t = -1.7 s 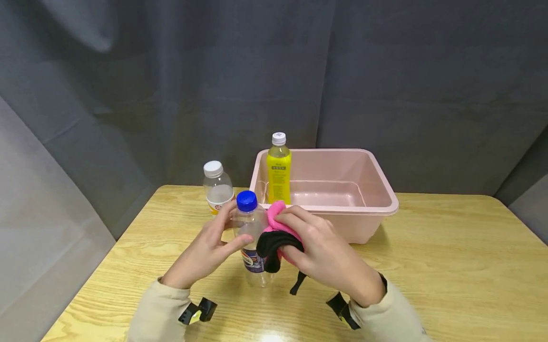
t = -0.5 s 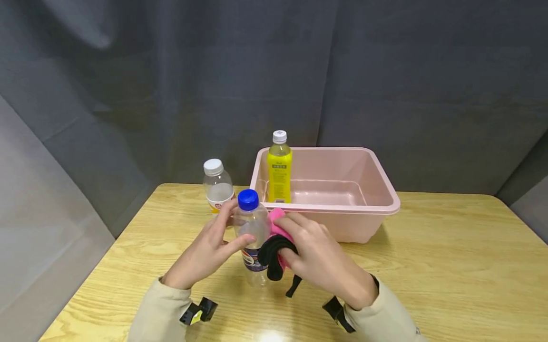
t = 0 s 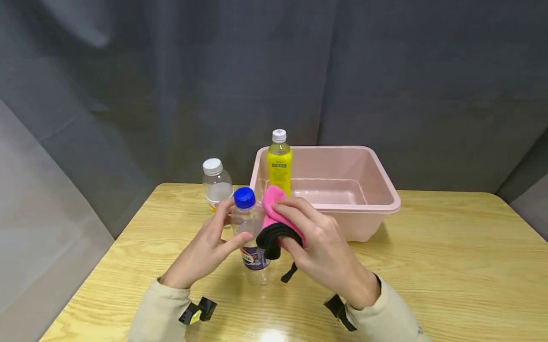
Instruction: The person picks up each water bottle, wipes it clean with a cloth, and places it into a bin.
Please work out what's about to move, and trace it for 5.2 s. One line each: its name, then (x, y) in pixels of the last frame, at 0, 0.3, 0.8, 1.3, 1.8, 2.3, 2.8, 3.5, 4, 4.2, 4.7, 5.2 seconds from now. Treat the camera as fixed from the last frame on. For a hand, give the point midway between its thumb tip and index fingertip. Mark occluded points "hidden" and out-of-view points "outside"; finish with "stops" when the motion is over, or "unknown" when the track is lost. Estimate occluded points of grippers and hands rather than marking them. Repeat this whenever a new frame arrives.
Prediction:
pink and black cloth: (278, 225) (278, 234) (286, 274) (285, 268) (282, 220) (281, 223) (280, 238) (278, 255) (281, 217) (280, 219) (280, 241) (285, 272)
right hand: (283, 221) (284, 225) (285, 255) (286, 246) (287, 217) (284, 221) unknown

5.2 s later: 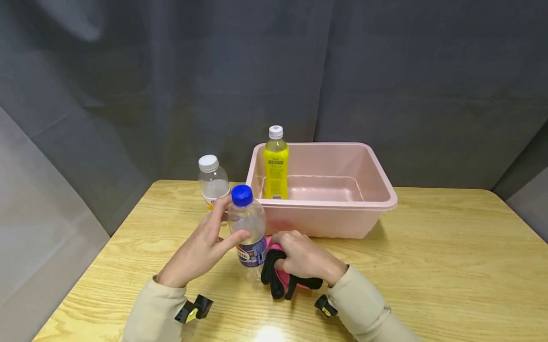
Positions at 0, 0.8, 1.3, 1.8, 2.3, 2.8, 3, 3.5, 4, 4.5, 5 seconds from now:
clear bottle with blue cap: (248, 235) (247, 235) (247, 235) (248, 235) (248, 235) (246, 235) (246, 235) (248, 235) (245, 234) (230, 227) (212, 208)
pink and black cloth: (281, 269) (277, 230) (278, 215) (277, 260) (278, 268) (275, 227) (275, 227) (279, 230) (289, 253) (293, 255) (293, 256)
left hand: (256, 213) (255, 213) (255, 212) (257, 214) (257, 213) (255, 213) (255, 213) (256, 214) (249, 212) (218, 202) (186, 192)
right hand: (280, 253) (281, 219) (284, 208) (282, 247) (281, 249) (280, 219) (279, 218) (283, 222) (292, 241) stops

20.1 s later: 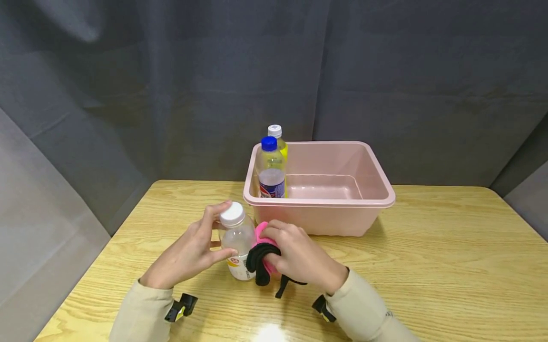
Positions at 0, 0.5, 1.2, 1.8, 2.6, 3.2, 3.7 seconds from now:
pink and black cloth: (265, 254) (270, 269) (260, 233) (259, 235) (268, 272) (266, 234) (285, 230)
right hand: (271, 248) (273, 259) (266, 228) (266, 229) (273, 261) (271, 227) (284, 222)

